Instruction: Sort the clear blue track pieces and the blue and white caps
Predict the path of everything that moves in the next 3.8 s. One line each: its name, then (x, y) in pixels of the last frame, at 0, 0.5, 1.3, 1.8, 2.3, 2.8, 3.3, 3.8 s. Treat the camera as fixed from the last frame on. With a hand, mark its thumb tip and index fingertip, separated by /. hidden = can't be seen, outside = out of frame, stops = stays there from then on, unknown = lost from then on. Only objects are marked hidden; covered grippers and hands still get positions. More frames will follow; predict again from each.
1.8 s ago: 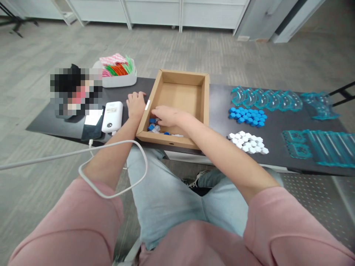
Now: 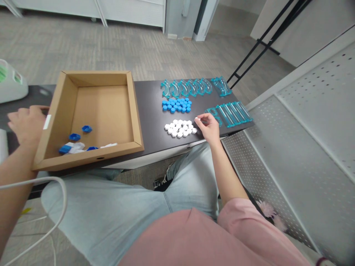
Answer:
blue hexagonal cap: (87, 129) (87, 129) (87, 129) (91, 129) (169, 101) (194, 107) hidden hidden
left hand: (43, 109)/(41, 106) (43, 107)/(42, 105) (43, 111)/(49, 109) (47, 112)/(51, 109) (41, 113)/(47, 111) (42, 111)/(44, 111) (42, 112)/(46, 110) (49, 113)/(51, 108)
right hand: (195, 119)/(198, 119) (195, 121)/(196, 120) (177, 120)/(178, 120) (92, 130)/(82, 131) (155, 103)/(153, 101) (194, 108)/(196, 105) (178, 103)/(179, 99) (81, 136)/(75, 136)

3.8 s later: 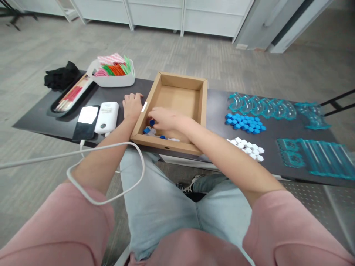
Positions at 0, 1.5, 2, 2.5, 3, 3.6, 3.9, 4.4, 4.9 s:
blue hexagonal cap: (152, 123) (264, 122) hidden hidden hidden hidden hidden hidden hidden
blue hexagonal cap: (146, 131) (146, 131) (146, 131) (148, 131) (152, 124) (152, 119) (152, 119) (152, 119) (160, 111)
right hand: (156, 124)/(152, 122) (263, 122)/(269, 120) (241, 112)/(242, 112) (150, 135)/(144, 136) (157, 137)/(152, 138) (168, 130)/(161, 125) (179, 142)/(171, 140) (158, 136)/(153, 138) (161, 119)/(157, 122)

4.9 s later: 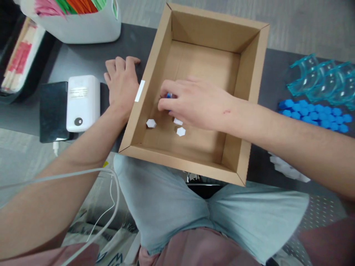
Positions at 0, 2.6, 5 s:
blue hexagonal cap: (169, 96) (166, 84) (166, 84)
white hexagonal cap: hidden (181, 109) (293, 146)
pile of white caps: (287, 168) (287, 168) (279, 152)
left hand: (138, 72)/(138, 64) (132, 65)/(133, 62) (134, 67)/(127, 64)
right hand: (170, 110)/(164, 112) outside (268, 165)/(313, 141)

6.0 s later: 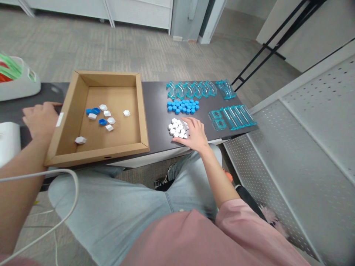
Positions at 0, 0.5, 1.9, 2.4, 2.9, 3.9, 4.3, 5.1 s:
white hexagonal cap: (126, 113) (126, 113) (195, 139) (192, 136) hidden hidden hidden hidden
white hexagonal cap: (111, 120) (111, 120) (111, 120) (111, 120) (111, 120) (109, 116) (187, 109) (197, 131)
right hand: (172, 139)/(180, 119) (180, 122)/(181, 120) (194, 141)/(196, 140) (193, 138)/(195, 135) (188, 131)/(189, 127) (106, 119)/(102, 116) (182, 114)/(181, 106) (196, 134)/(199, 126)

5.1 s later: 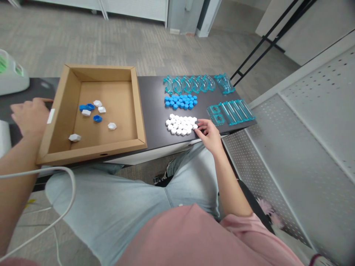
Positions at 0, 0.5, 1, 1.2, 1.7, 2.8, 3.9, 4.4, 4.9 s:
white hexagonal cap: (74, 137) (74, 137) (74, 137) (74, 137) (74, 137) (74, 137) (183, 83) (201, 128) (197, 127)
white hexagonal cap: (112, 126) (112, 126) (112, 126) (110, 123) (198, 107) (192, 119) hidden hidden hidden
left hand: (45, 100)/(40, 101) (44, 104)/(50, 103) (51, 105)/(54, 102) (54, 105)/(55, 102) (46, 105)/(51, 103) stops
right hand: (194, 129)/(197, 121) (196, 127)/(200, 121) (111, 126)/(105, 120) (113, 126)/(106, 127) (194, 106)/(195, 105) (190, 121)/(193, 121) (177, 92)/(183, 84) (199, 131)/(201, 126) (199, 130)/(203, 121)

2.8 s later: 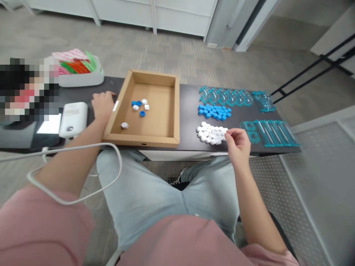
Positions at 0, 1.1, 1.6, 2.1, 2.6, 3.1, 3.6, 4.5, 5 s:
blue hexagonal cap: (142, 114) (142, 114) (142, 114) (142, 114) (142, 114) (142, 116) (222, 112) (229, 120) hidden
white hexagonal cap: (124, 125) (232, 97) (231, 142) (228, 140) hidden hidden hidden hidden hidden
right hand: (224, 132)/(225, 133) (223, 103)/(230, 97) (228, 144)/(231, 140) (229, 143)/(235, 135) (162, 122)/(156, 115) (144, 117)/(139, 117) (220, 115)/(218, 112) (230, 120)/(231, 120) (150, 107)/(146, 103)

